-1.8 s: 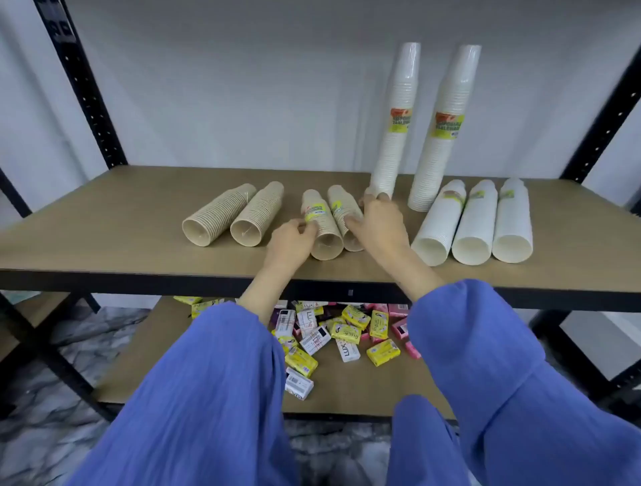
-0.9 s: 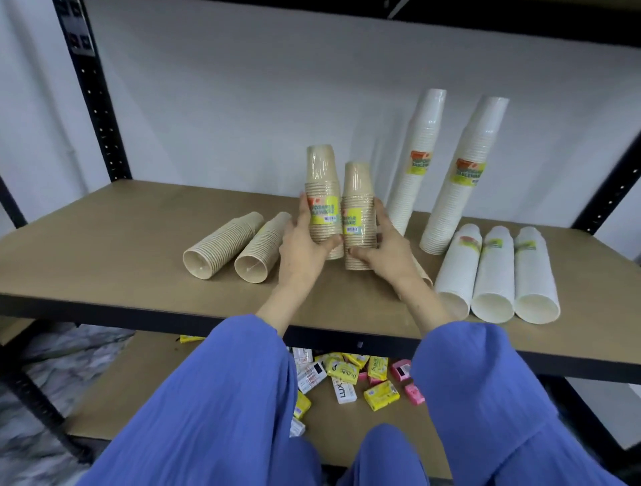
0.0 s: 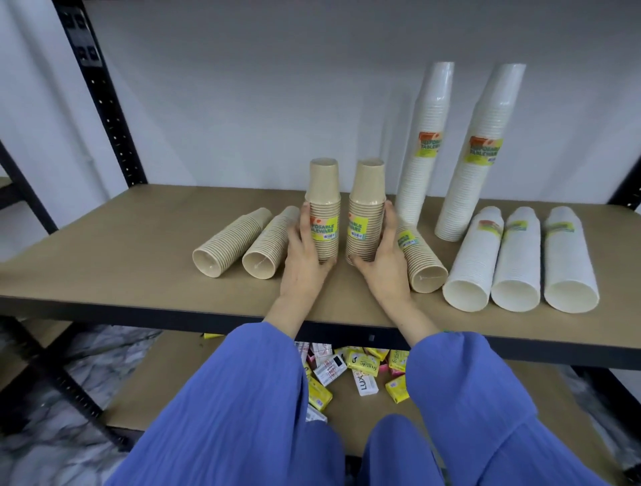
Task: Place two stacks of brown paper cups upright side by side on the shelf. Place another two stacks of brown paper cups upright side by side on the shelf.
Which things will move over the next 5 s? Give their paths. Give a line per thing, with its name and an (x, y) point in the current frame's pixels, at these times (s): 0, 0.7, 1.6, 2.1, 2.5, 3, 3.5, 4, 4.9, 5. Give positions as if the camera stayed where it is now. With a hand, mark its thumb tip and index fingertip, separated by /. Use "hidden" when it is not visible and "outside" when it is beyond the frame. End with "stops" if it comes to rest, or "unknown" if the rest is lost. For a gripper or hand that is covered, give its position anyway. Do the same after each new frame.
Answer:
stack of brown paper cups: (231, 243) (235, 236) (230, 251) (163, 203) (171, 204) (182, 218) stops
stack of brown paper cups: (270, 243) (270, 243) (271, 253) (239, 198) (236, 204) stops
stack of brown paper cups: (420, 259) (420, 259) (420, 259) (420, 259) (420, 259) (420, 259) (420, 259) (411, 253) (403, 221) (406, 222)
left hand: (335, 259)/(304, 203) (219, 238)/(215, 222) (235, 261)/(235, 245) (200, 240)/(140, 190) (203, 249)/(155, 198) (207, 263)/(141, 218) (288, 285)/(276, 262) (373, 287)/(369, 263) stops
right hand: (350, 255)/(387, 201) (269, 260)/(292, 246) (251, 258)/(279, 229) (229, 239)/(255, 176) (234, 245)/(251, 184) (238, 261)/(269, 211) (336, 281)/(331, 263) (399, 250)/(423, 223) (389, 253)/(426, 194) (393, 255)/(430, 196)

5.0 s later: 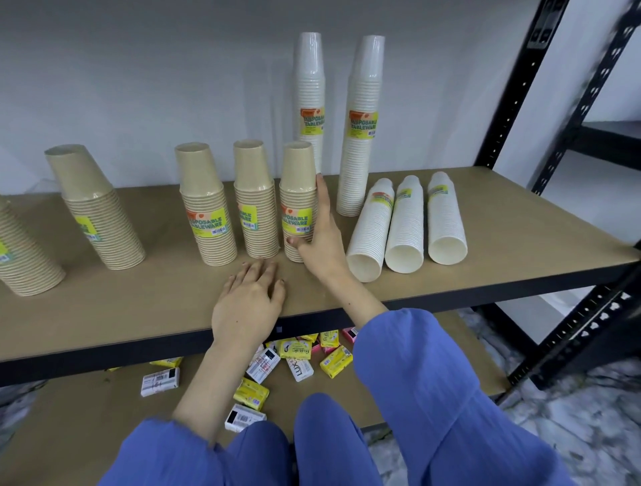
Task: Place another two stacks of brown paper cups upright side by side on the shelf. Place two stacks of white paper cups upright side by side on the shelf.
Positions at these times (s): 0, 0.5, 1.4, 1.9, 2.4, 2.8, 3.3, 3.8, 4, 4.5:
stack of white paper cups: (372, 229) (372, 229) (374, 228) (379, 228) (393, 139) (386, 142) stops
stack of white paper cups: (407, 224) (407, 224) (413, 224) (416, 216) (454, 138) (433, 148) stops
stack of white paper cups: (446, 217) (446, 217) (446, 217) (446, 217) (446, 217) (446, 217) (446, 217) (446, 217) (446, 217) (467, 222)
left hand: (278, 275)/(272, 251) (285, 267)/(286, 243) (391, 225)/(371, 209) (394, 228)/(375, 195) (394, 203)/(375, 145) (384, 207)/(360, 154) (384, 210)/(362, 158) (371, 249)/(358, 223) (408, 254)/(403, 250) (421, 260)/(422, 253)
right hand: (290, 239)/(317, 174) (314, 230)/(344, 177) (393, 230)/(411, 224) (399, 227)/(418, 209) (409, 216)/(461, 162) (401, 228)/(441, 177) (405, 229)/(446, 177) (416, 246)/(432, 210) (451, 232)/(449, 209) (451, 228)/(474, 215)

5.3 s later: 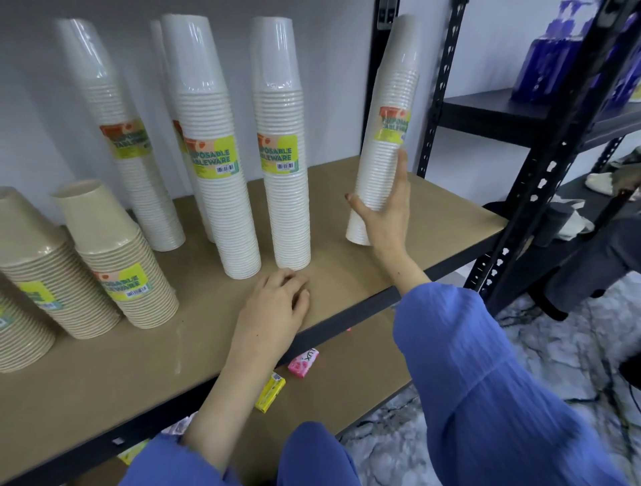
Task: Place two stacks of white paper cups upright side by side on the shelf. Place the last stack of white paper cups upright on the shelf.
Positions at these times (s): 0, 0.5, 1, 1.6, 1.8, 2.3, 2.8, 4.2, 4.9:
stack of white paper cups: (386, 135) (364, 140) (363, 144) (365, 145) (366, 144) (368, 144) (369, 144) (125, 272) (125, 272)
left hand: (302, 284)/(305, 270) (302, 282)/(307, 267) (302, 283)/(306, 268) (280, 265)/(262, 228) (290, 259)/(258, 214) (299, 252)/(258, 211) (304, 259)/(272, 224) (8, 416)/outside outside
right hand: (350, 194)/(401, 153) (339, 214)/(385, 162) (336, 225)/(388, 165) (343, 225)/(397, 168) (347, 232)/(395, 170) (350, 236)/(394, 177) (351, 237)/(397, 184) (73, 367)/(90, 309) outside

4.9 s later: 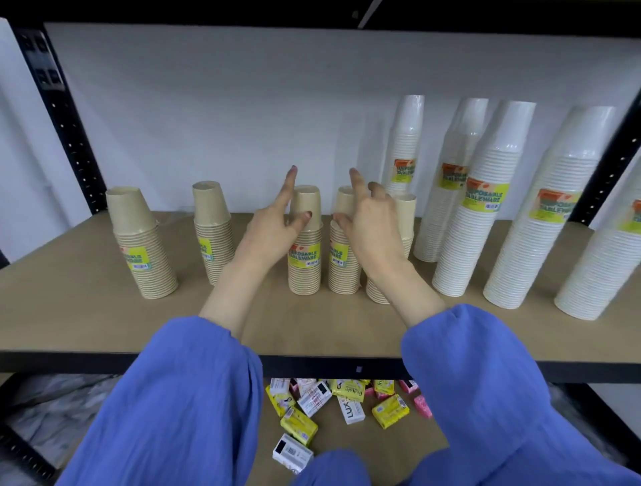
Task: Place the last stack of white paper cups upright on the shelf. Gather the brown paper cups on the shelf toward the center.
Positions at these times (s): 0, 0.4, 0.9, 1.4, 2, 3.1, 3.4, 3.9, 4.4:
stack of brown paper cups: (304, 243) (292, 241) (293, 241) (292, 241) (291, 235) stops
left hand: (308, 211)/(294, 162) (302, 208)/(276, 167) (298, 219)/(279, 209) (292, 221)/(268, 188) (109, 225)/(70, 179) (127, 222)/(96, 176) (132, 223)/(93, 175) (223, 274)/(211, 239) (344, 299)/(333, 260)
right hand: (337, 210)/(354, 164) (340, 211)/(342, 174) (339, 215)/(333, 182) (342, 215)/(337, 173) (208, 216)/(216, 168) (198, 219)/(202, 175) (198, 220)/(211, 174) (270, 259)/(276, 223) (398, 274)/(411, 238)

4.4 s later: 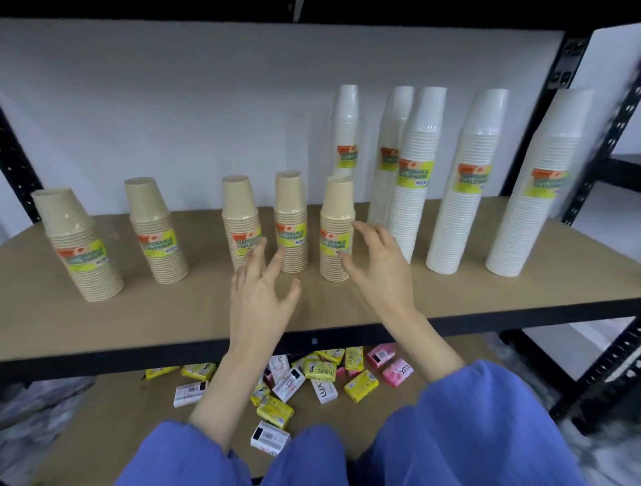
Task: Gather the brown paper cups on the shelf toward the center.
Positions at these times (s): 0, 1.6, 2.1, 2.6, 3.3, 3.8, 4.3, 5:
stack of brown paper cups: (157, 231) (157, 231) (157, 231) (157, 231) (157, 231) (157, 232) (189, 222) (276, 215)
stack of brown paper cups: (242, 225) (242, 225) (242, 225) (242, 225) (242, 225) (240, 229) (261, 217) (310, 210)
stack of brown paper cups: (290, 222) (288, 204) (277, 201) (274, 200) (269, 171) stops
stack of brown paper cups: (337, 229) (317, 203) (304, 197) (300, 196) (297, 163) stops
left hand: (295, 278)/(282, 244) (288, 244)/(268, 204) (283, 240)/(259, 204) (284, 237)/(253, 199) (256, 257)/(253, 225) (169, 274)/(123, 217) (210, 265)/(163, 204) (287, 256)/(258, 199)
right hand: (341, 250)/(351, 216) (312, 239)/(330, 187) (300, 233)/(319, 185) (297, 234)/(313, 184) (286, 256)/(291, 213) (249, 275)/(254, 201) (264, 261)/(274, 193) (304, 249)/(325, 190)

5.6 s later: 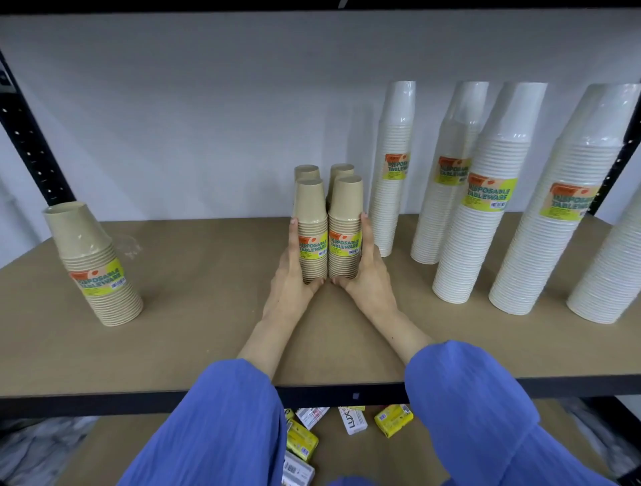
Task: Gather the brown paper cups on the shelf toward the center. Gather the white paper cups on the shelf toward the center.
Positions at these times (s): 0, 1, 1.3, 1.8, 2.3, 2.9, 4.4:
stack of brown paper cups: (94, 266) (94, 266) (94, 266) (94, 266) (90, 267) (259, 263) (333, 249)
left hand: (323, 275)/(293, 217) (295, 292)/(282, 257) (200, 321)/(203, 311) (89, 361)/(81, 343) (76, 364)/(81, 341) (202, 327)/(196, 302) (293, 322)/(277, 293)
right hand: (333, 277)/(364, 212) (334, 291)/(372, 233) (291, 316)/(299, 283) (110, 314)/(128, 240) (85, 301)/(101, 221) (245, 297)/(274, 221) (322, 289)/(351, 223)

